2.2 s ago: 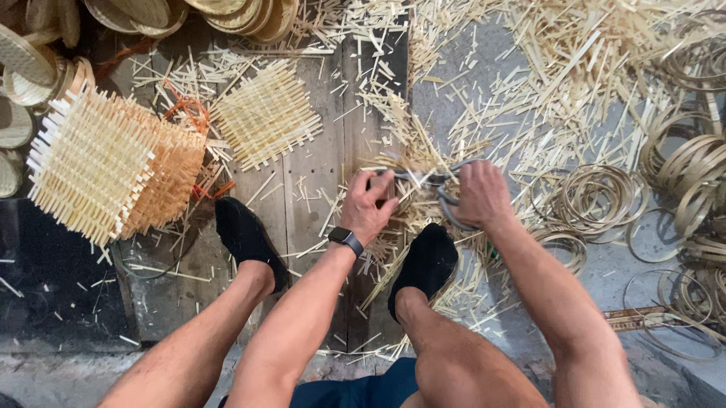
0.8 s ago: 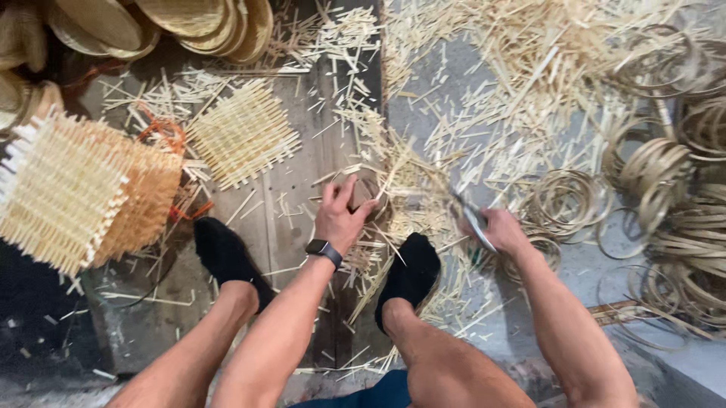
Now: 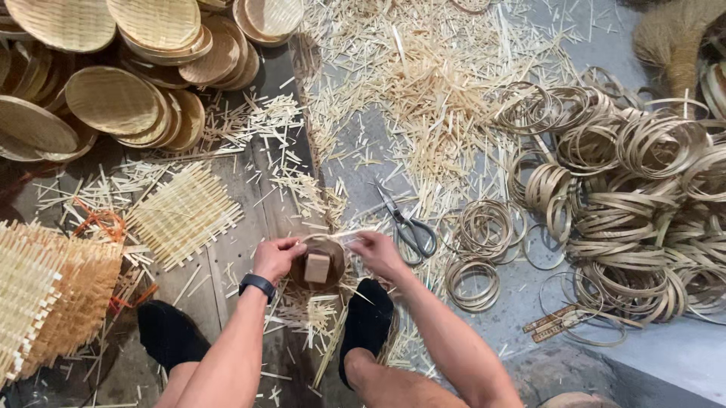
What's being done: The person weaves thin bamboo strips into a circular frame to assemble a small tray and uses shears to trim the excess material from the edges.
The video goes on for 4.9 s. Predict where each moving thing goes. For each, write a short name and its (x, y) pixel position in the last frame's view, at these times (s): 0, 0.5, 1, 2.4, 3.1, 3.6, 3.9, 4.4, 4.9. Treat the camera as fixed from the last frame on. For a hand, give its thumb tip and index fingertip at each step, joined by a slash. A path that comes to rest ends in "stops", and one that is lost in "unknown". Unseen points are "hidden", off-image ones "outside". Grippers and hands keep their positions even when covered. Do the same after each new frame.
round wooden mold with block handle: (318, 264) (318, 268) (315, 265) (312, 251) (294, 248) (292, 238) hidden hidden hidden
woven bamboo mat: (184, 214) (184, 214) (184, 214) (184, 214) (192, 201) (167, 189) (291, 237) stops
left hand: (304, 248)/(299, 241) (302, 251)/(298, 250) (300, 270)/(306, 275) (287, 230)/(290, 243) (172, 229)/(164, 236) (162, 223)/(155, 227) (253, 252)/(243, 237) (267, 255)/(261, 251) (269, 252)/(265, 247)
right hand: (354, 250)/(355, 244) (339, 255)/(350, 254) (336, 264)/(342, 269) (337, 252)/(315, 249) (308, 255)/(308, 253) (315, 241)/(318, 234) (337, 228)/(327, 229) (324, 247)/(329, 234) (322, 243)/(324, 232)

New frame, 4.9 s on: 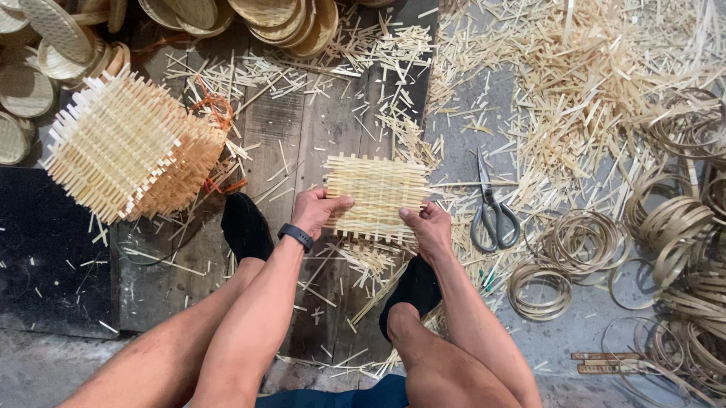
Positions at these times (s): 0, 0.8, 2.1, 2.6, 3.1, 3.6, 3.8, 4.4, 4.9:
thin bamboo ring: hidden hidden (480, 274) (442, 251) (405, 228) (370, 206) (377, 208) (378, 195) (376, 193)
left hand: (349, 201)/(346, 196) (345, 197)/(333, 181) (441, 218)/(440, 228) (434, 194)/(433, 208) (389, 192)/(386, 211) (326, 149)/(335, 163) (358, 160)/(355, 172) (356, 158)/(353, 168) (350, 187)/(344, 186)
right hand: (401, 211)/(405, 201) (563, 262)/(567, 263) (526, 264)/(544, 244) (391, 199)/(390, 180) (344, 193)/(351, 159) (422, 168)/(404, 179) (417, 168)/(410, 193) (409, 185)/(407, 191) (403, 189)/(409, 184)

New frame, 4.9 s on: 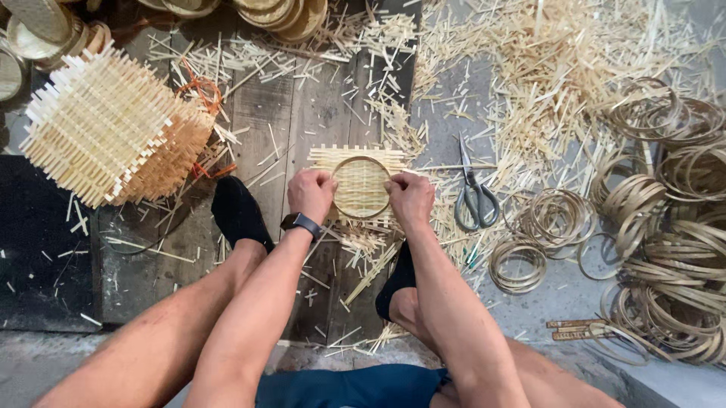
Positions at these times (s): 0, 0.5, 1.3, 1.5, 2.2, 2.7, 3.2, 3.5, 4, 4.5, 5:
metal shears: (472, 190) (472, 190) (472, 190) (472, 190) (472, 190) (472, 190) (472, 190) (457, 184) (445, 212) (423, 199) (430, 195)
round wooden mold with block handle: hidden hidden hidden hidden hidden hidden (362, 177) (355, 182) (376, 185) (372, 184) (370, 189)
woven bamboo mat: (360, 185) (360, 185) (360, 185) (357, 183) (369, 182) (365, 187) (349, 170) (353, 175) (376, 177) (371, 177) (370, 182)
left hand: (334, 180)/(328, 180) (330, 183)/(327, 173) (334, 172)/(328, 169) (334, 173)/(329, 172) (368, 151)/(365, 154) (366, 155)/(359, 162) (351, 185)/(353, 189) (361, 200)/(353, 174) (367, 194)/(388, 171) (376, 198)/(368, 166) (369, 201)/(381, 174)
right hand: (389, 183)/(394, 178) (387, 177)/(391, 173) (386, 178)/(390, 177) (387, 181)/(392, 178) (356, 210)/(353, 223) (388, 179)/(390, 186) (518, 183)/(520, 177) (457, 215)/(473, 199) (437, 226)/(453, 221) (436, 208)/(447, 199) (436, 203)/(455, 196)

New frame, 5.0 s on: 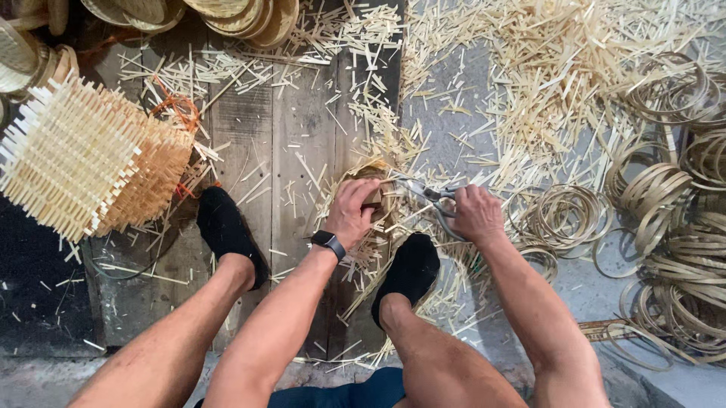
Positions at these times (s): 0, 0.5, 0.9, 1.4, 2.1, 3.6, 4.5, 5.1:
metal shears: (434, 198) (426, 194) (435, 196) (427, 194) (432, 196) (460, 180) stops
round wooden mold with block handle: (366, 198) (365, 198) (361, 194) (365, 195) (368, 199) (379, 214) (382, 222) (377, 209)
woven bamboo mat: (364, 193) (362, 193) (359, 190) (362, 190) (368, 194) (379, 212) (382, 223) (375, 206)
left hand: (366, 210)/(376, 183) (378, 209)/(368, 180) (366, 212)/(374, 187) (377, 212)/(366, 185) (369, 216)/(377, 192) (368, 196)/(360, 183) (363, 203)/(362, 197) (355, 222)/(361, 216)
right hand: (440, 207)/(461, 198) (433, 204)/(453, 190) (436, 209)/(463, 195) (432, 207)/(455, 191) (447, 201)/(460, 195) (407, 204)/(414, 196) (405, 214)/(408, 213) (398, 213)/(403, 216)

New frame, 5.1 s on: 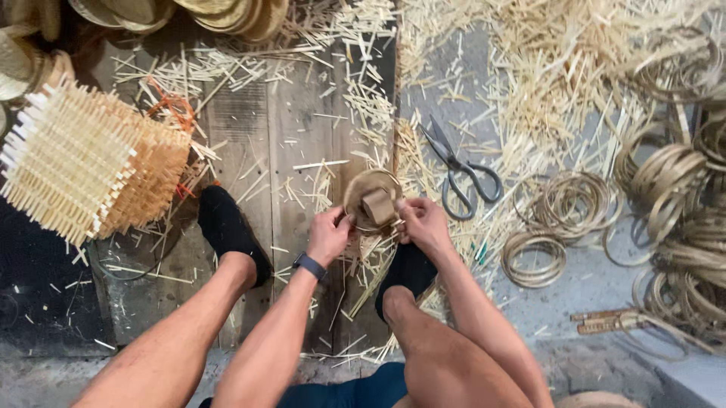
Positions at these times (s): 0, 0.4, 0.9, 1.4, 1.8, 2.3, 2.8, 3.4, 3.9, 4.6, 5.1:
round wooden mold with block handle: (375, 204) (382, 214) (407, 208) (363, 196) (363, 184) (361, 179) (363, 181) (357, 183) hidden hidden hidden
woven bamboo mat: (373, 201) (379, 205) outside hidden hidden hidden hidden hidden hidden hidden hidden
woven bamboo mat: hidden hidden hidden hidden (38, 152) (84, 146) (120, 139) (253, 134) (354, 187) (353, 183) (349, 196)
bunch of woven bamboo mats: (68, 161) (68, 161) (68, 161) (68, 161) (81, 144) (135, 131) (145, 132) (146, 146) stops
left hand: (354, 218)/(360, 211) (375, 192)/(376, 182) (218, 53)/(245, 48) (350, 186)/(347, 182) (147, 142)/(81, 112) (182, 166)/(173, 151) (131, 150)/(108, 150) (238, 149)/(221, 141) (330, 183)/(324, 172) (329, 184)/(316, 171) (296, 178)/(272, 169)
right hand: (397, 207)/(402, 210) (383, 210)/(383, 206) (426, 201)/(410, 202) (393, 190)/(376, 191) (386, 193)/(382, 195) (387, 191)/(386, 201) (389, 191)/(386, 200) (400, 178)/(393, 186) (390, 186)/(393, 179) (398, 178)/(407, 170) (568, 221)/(575, 217)

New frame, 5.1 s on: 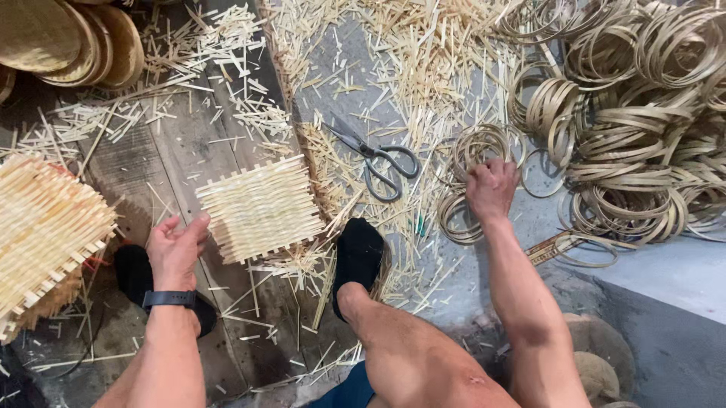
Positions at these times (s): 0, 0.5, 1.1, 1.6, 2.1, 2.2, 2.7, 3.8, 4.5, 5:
thin bamboo ring: hidden (480, 167) (351, 208) (309, 272) (274, 217) (253, 196) (272, 205) (270, 202) (278, 202) (277, 198)
left hand: (204, 218)/(178, 218) (202, 206)/(176, 199) (292, 187)/(309, 182) (239, 181)/(281, 228) (197, 171)/(245, 190) (181, 175)/(220, 180) (236, 186)/(238, 209) (231, 202)/(232, 203) (247, 206)/(241, 203) (249, 204)/(242, 199)
right hand: (469, 175)/(473, 169) (461, 185)/(468, 183) (405, 189)/(393, 198) (279, 232)/(271, 223) (255, 196)/(264, 186) (281, 160)/(271, 174) (280, 163)/(306, 182) (297, 185)/(303, 179) stops

